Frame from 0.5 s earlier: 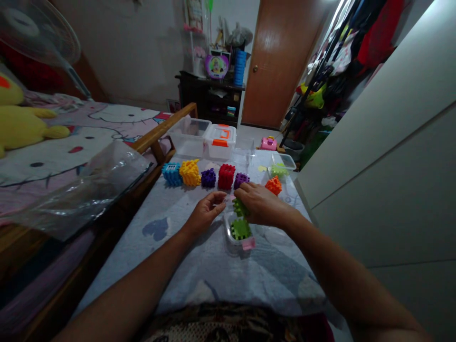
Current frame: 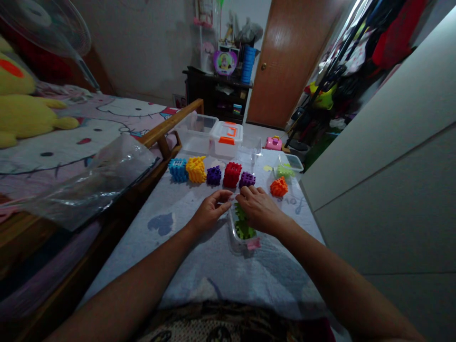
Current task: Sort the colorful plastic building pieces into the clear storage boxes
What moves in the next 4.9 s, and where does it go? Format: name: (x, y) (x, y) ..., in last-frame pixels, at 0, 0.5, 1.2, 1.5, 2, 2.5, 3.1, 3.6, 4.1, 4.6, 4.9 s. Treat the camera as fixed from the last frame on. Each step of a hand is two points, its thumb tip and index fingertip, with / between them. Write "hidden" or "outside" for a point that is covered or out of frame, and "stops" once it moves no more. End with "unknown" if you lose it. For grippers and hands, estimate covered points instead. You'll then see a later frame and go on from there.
small clear box with pink latches: (243, 233) (243, 233) (243, 233) (243, 233) (242, 228) (244, 215) (241, 219) (245, 221) stops
small clear lid with handle: (286, 228) (286, 228) (286, 228) (286, 228) (280, 224) (281, 191) (241, 208) (248, 212) stops
left hand: (233, 204)/(233, 196) (232, 204)/(232, 196) (233, 205)/(233, 197) (232, 207)/(232, 197) (231, 203)/(229, 197) (229, 209)/(221, 196) (224, 203)/(223, 207) (231, 205)/(231, 200) (231, 203)/(229, 202) (233, 210)/(230, 199) (231, 212)/(233, 202)
right hand: (245, 210)/(239, 204) (248, 218)/(239, 203) (249, 211)/(241, 209) (281, 219)/(280, 207) (285, 219)/(282, 220) (292, 196)/(288, 196) (250, 208)/(245, 209) (271, 222)/(275, 207) (272, 217)/(273, 207) (273, 214)/(267, 208) (272, 214)/(266, 208)

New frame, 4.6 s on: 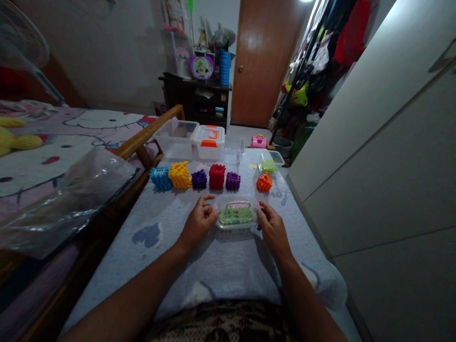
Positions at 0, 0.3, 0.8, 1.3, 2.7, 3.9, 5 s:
stack of green building pieces: (227, 216) (227, 217) (227, 216) (240, 213) (279, 176) hidden hidden
small clear box with pink latches: (236, 217) (235, 218) (236, 217) (248, 214) (283, 182) stops
small clear lid with handle: (236, 209) (235, 210) (236, 209) (248, 208) (285, 177) stops
left hand: (220, 210)/(216, 200) (218, 212)/(219, 203) (220, 214)/(220, 199) (220, 214)/(219, 195) (225, 222)/(224, 202) (227, 213)/(227, 202) unknown
right hand: (257, 208)/(253, 204) (257, 209)/(252, 204) (255, 208)/(253, 202) (266, 207)/(269, 207) (293, 184)/(294, 189) (252, 157)/(251, 155) (242, 150)/(245, 150)

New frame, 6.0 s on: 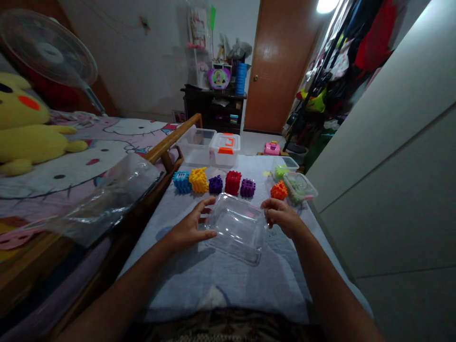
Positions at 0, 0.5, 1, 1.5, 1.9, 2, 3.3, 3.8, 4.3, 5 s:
clear rectangular container: (236, 230) (228, 231) (227, 231) (224, 226) stops
clear rectangular lid: (237, 224) (229, 223) (260, 226) (273, 230) (279, 227) stops
bunch of orange building pieces: (279, 190) (279, 190) (279, 190) (279, 190) (279, 190) (279, 190) (276, 186) (274, 186) (274, 186) (227, 224)
left hand: (217, 232)/(216, 201) (215, 233)/(214, 190) (218, 230)/(222, 200) (212, 208)/(213, 198) (210, 207)/(211, 196) (208, 206)/(211, 198) (209, 208)/(212, 200) stops
right hand: (267, 214)/(263, 209) (243, 252)/(242, 200) (276, 229)/(275, 199) (280, 247)/(286, 218) (279, 244)/(282, 217) (282, 218)/(282, 205) (273, 190)/(279, 186) (272, 191)/(278, 186) (273, 191)/(277, 186) (234, 233)/(228, 220)

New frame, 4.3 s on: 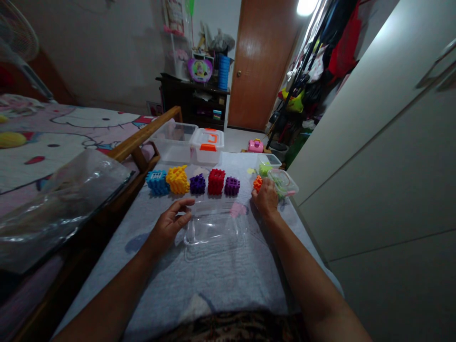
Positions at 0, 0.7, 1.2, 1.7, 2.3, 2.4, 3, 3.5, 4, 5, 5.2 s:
bunch of orange building pieces: (258, 183) (209, 228) (201, 230) stops
flat stack of orange building pieces: hidden (256, 192) (256, 192) (256, 192) (256, 192) (256, 192) (240, 209) (226, 224) (224, 228) (229, 231) (229, 231)
right hand: (257, 189)/(261, 183) (218, 236)/(211, 222) (210, 237)/(201, 223) (215, 228)/(207, 219) (245, 195)/(240, 191) (256, 191)/(251, 185) (258, 193)/(255, 189) (231, 233)/(224, 222) (226, 229)/(224, 224) (266, 236)/(267, 211) (264, 243)/(267, 213)

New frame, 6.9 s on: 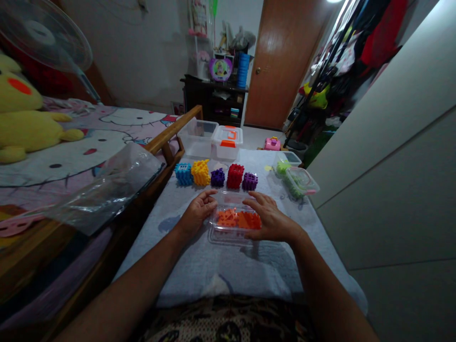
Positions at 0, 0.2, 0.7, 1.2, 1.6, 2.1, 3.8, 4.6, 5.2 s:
clear rectangular container: (234, 221) (236, 222) (238, 221) (240, 221) (255, 198) (270, 160) (263, 162) stops
clear rectangular lid: (237, 212) (237, 213) (239, 214) (240, 214) (256, 192) (272, 154) (264, 158) stops
bunch of orange building pieces: (227, 219) (227, 219) (227, 219) (230, 217) (245, 196) (261, 155) (258, 161) stops
flat stack of orange building pieces: (249, 220) (249, 220) (249, 220) (252, 220) (267, 204) (276, 168) (260, 172) stops
lidded storage box with orange handle: (227, 142) (227, 142) (227, 142) (227, 142) (227, 142) (227, 142) (227, 142) (230, 139) (241, 128)
left hand: (218, 203)/(217, 193) (219, 204)/(218, 193) (220, 204)/(219, 193) (220, 204)/(214, 205) (235, 180)/(230, 183) (254, 137)/(249, 136) (248, 142)/(247, 144) (228, 139)/(225, 142) (237, 131)/(236, 131)
right hand: (246, 238)/(243, 204) (248, 238)/(245, 205) (263, 205)/(267, 195) (263, 208)/(269, 214) (286, 196)/(290, 203) (292, 158)/(296, 161) (275, 173)/(278, 178) (239, 146)/(236, 141) (250, 141)/(247, 136)

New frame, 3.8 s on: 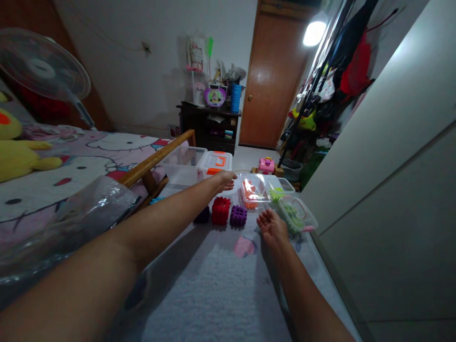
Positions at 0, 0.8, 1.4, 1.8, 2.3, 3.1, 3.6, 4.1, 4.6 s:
lidded storage box with orange handle: (216, 165) (217, 167) (227, 158) (249, 192) (226, 300) (223, 297) (218, 298) (207, 314) (204, 310)
left hand: (237, 170)/(236, 172) (215, 167)/(213, 169) (223, 160)/(222, 161) (214, 184)/(215, 181) (196, 261)/(195, 257) (190, 259)/(197, 240) (181, 266)/(187, 250) (177, 262)/(182, 246) (176, 266)/(185, 247)
right hand: (267, 207)/(270, 212) (227, 175)/(224, 169) (237, 171)/(235, 165) (316, 170)/(302, 173) (265, 269)/(264, 255) (267, 260)/(259, 261) (267, 268)/(259, 276) (238, 297)/(230, 284) outside/(221, 242)

